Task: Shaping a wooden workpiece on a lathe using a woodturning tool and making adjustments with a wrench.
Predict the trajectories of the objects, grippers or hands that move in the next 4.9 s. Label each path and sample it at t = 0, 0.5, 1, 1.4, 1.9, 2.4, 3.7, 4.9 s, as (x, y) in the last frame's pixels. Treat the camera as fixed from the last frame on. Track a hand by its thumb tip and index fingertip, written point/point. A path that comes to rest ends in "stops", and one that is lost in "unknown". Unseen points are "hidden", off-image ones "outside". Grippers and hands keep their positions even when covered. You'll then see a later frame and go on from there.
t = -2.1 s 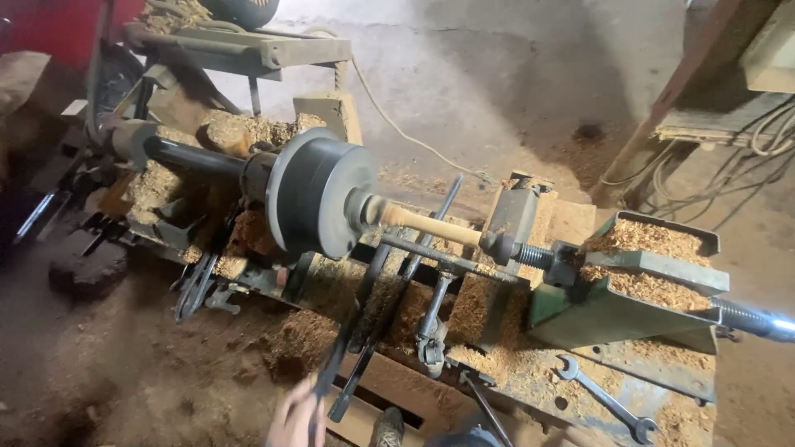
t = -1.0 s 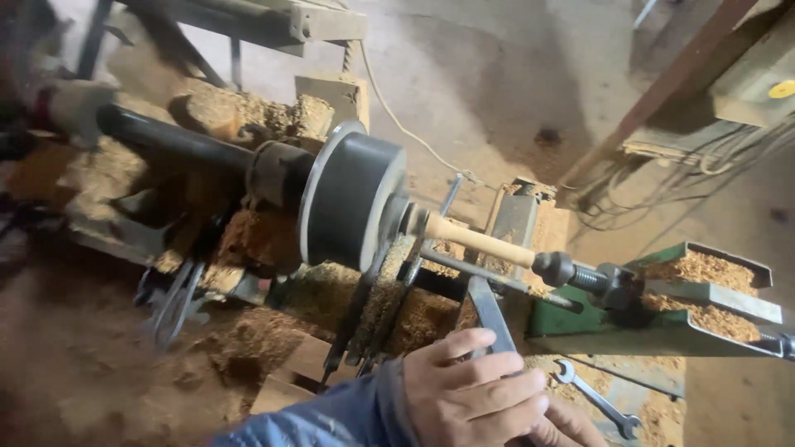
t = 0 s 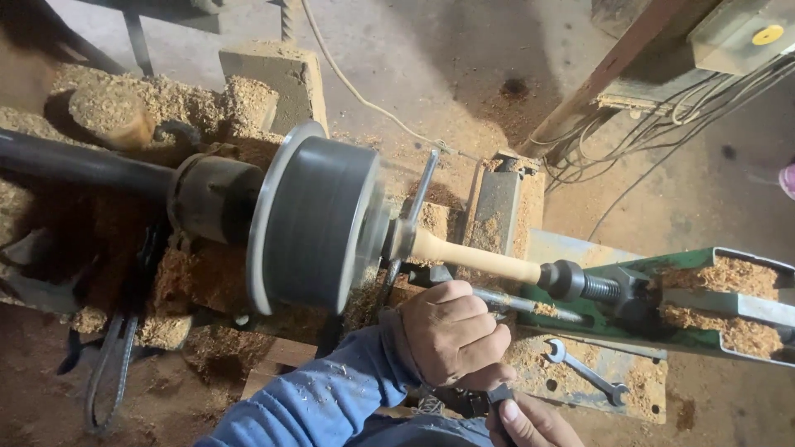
flat dark steel turning chisel: (478, 354) (480, 347) (492, 351) (502, 358) (511, 360) (524, 364) (541, 372) (518, 365)
left hand: (509, 376)/(503, 331) (510, 353)/(505, 322) (524, 349)/(517, 324) (538, 350)/(530, 332) (557, 350)/(544, 340) (578, 352)/(559, 349) (601, 359)/(576, 362) (574, 352)/(551, 347)
right hand: (500, 400)/(489, 429) (495, 398)/(486, 422) (507, 399)/(500, 434) (513, 403)/(506, 438) (519, 408)/(513, 443) (531, 409)/outside (546, 418)/outside (525, 408)/(528, 446)

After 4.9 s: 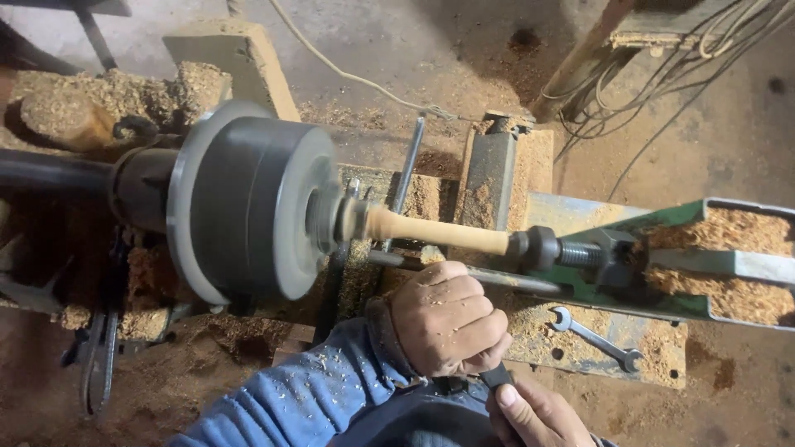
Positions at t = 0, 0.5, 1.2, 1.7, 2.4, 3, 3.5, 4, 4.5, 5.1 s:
flat dark steel turning chisel: (478, 343) (483, 340) (523, 352) (511, 378) (426, 385) (436, 366) (444, 345) (445, 340) stops
left hand: (512, 331)/(493, 325) (512, 322)/(497, 324) (570, 337)/(543, 344) outside (401, 433)/(401, 438) (400, 400)/(398, 425) (407, 379)/(396, 419) (408, 379)/(397, 416) (408, 379)/(397, 412) (401, 378)/(405, 396)
right hand: (498, 385)/(502, 423) (502, 388)/(502, 426) (532, 401)/(528, 435) (542, 429)/(530, 435) outside (442, 382)/(422, 367) (456, 377)/(430, 339) (456, 374)/(432, 333) (451, 366)/(430, 331) (452, 362)/(429, 329)

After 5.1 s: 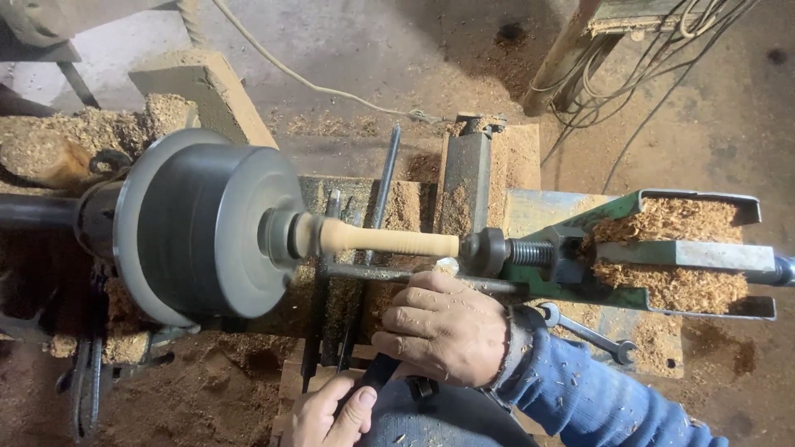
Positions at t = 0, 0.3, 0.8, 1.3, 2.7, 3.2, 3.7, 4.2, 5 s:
flat dark steel turning chisel: (397, 345) (394, 345) (399, 343) (394, 342) (373, 341) (384, 341) (398, 340) (396, 340) (380, 341)
left hand: (368, 386)/(376, 403) (366, 386)/(373, 405) (371, 384)/(379, 389) (367, 383)/(378, 379) (350, 380)/(361, 378) (359, 380)/(367, 383) (368, 382)/(374, 382) (368, 381)/(370, 400) (355, 382)/(364, 392)
right hand: (388, 370)/(374, 338) (387, 359)/(372, 338) (390, 351)/(375, 336) (383, 355)/(369, 333) (354, 349)/(343, 333) (367, 355)/(354, 331) (386, 356)/(373, 328) (388, 353)/(374, 331) (366, 349)/(351, 332)

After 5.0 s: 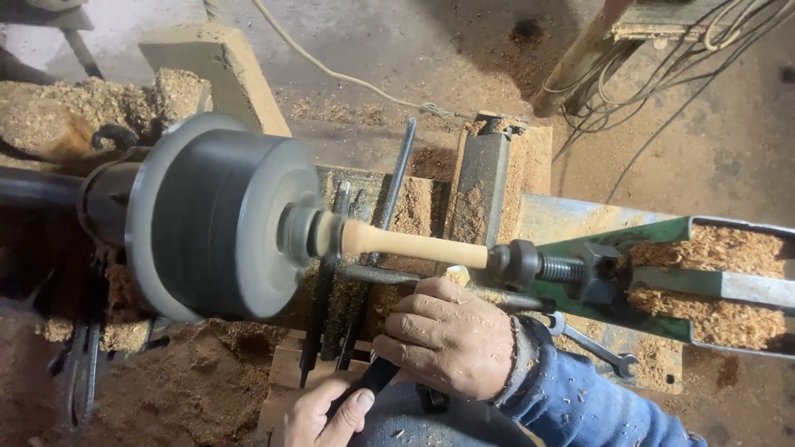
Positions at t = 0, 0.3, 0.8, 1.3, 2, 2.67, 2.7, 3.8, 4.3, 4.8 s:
flat dark steel turning chisel: (397, 350) (388, 350) (368, 351) (359, 352) (341, 370) (546, 396) (535, 395) (416, 357) (422, 350) (437, 352)
left hand: (366, 388)/(373, 397) (358, 388)/(367, 394) (345, 392)/(355, 391) (338, 393)/(349, 401) (335, 417)/(346, 399) outside outside (375, 297)/(375, 343) (390, 293)/(371, 342) (409, 298)/(408, 346)
right hand: (395, 366)/(375, 344) (374, 362)/(361, 345) (348, 363)/(333, 347) (335, 363)/(319, 349) (328, 424)/(317, 412) outside outside (448, 396)/(435, 429) (454, 398)/(442, 432) (467, 403)/(457, 439)

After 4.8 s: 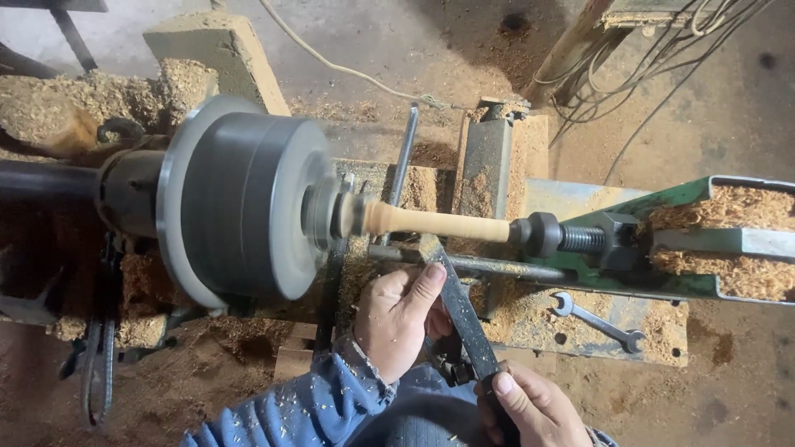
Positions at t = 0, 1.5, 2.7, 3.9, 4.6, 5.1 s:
flat dark steel turning chisel: (467, 323) (505, 331) (441, 315) (480, 325) (469, 322) (480, 325)
left hand: (441, 267)/(441, 316) (488, 275)/(460, 324) (405, 264)/(402, 307) (455, 269)/(449, 316) (442, 268)/(440, 315) (455, 269)/(443, 317)
right hand: (497, 373)/(488, 409) (530, 380)/(515, 416) (478, 362)/(470, 394) (508, 373)/(509, 416) (499, 369)/(496, 406) (509, 371)/(505, 413)

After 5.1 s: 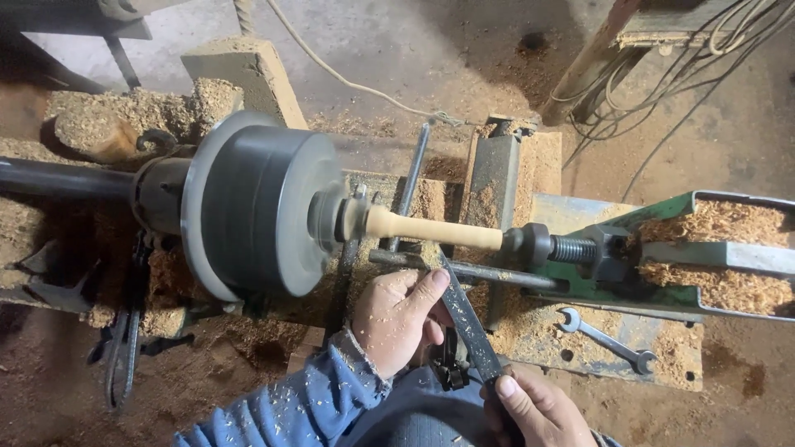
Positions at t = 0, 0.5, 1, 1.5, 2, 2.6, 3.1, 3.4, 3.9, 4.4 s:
flat dark steel turning chisel: (471, 327) (488, 332) (501, 335) (514, 339) (519, 341) (548, 421) (602, 429) (610, 383) (578, 357) (578, 349)
left hand: (445, 271)/(433, 315) (470, 276)/(460, 320) (486, 278)/(478, 325) (501, 282)/(487, 332) (513, 284)/(492, 332) (521, 372)/(515, 348) (541, 409)/(533, 387) (521, 444)/(515, 425) outside outside
right hand: (499, 374)/(495, 416) (514, 383)/(504, 420) (524, 387)/(508, 416) (537, 390)/(526, 424) (542, 393)/(533, 427) outside/(579, 443) outside (638, 408)/(642, 389) (613, 377)/(610, 360) (616, 386)/(602, 360)

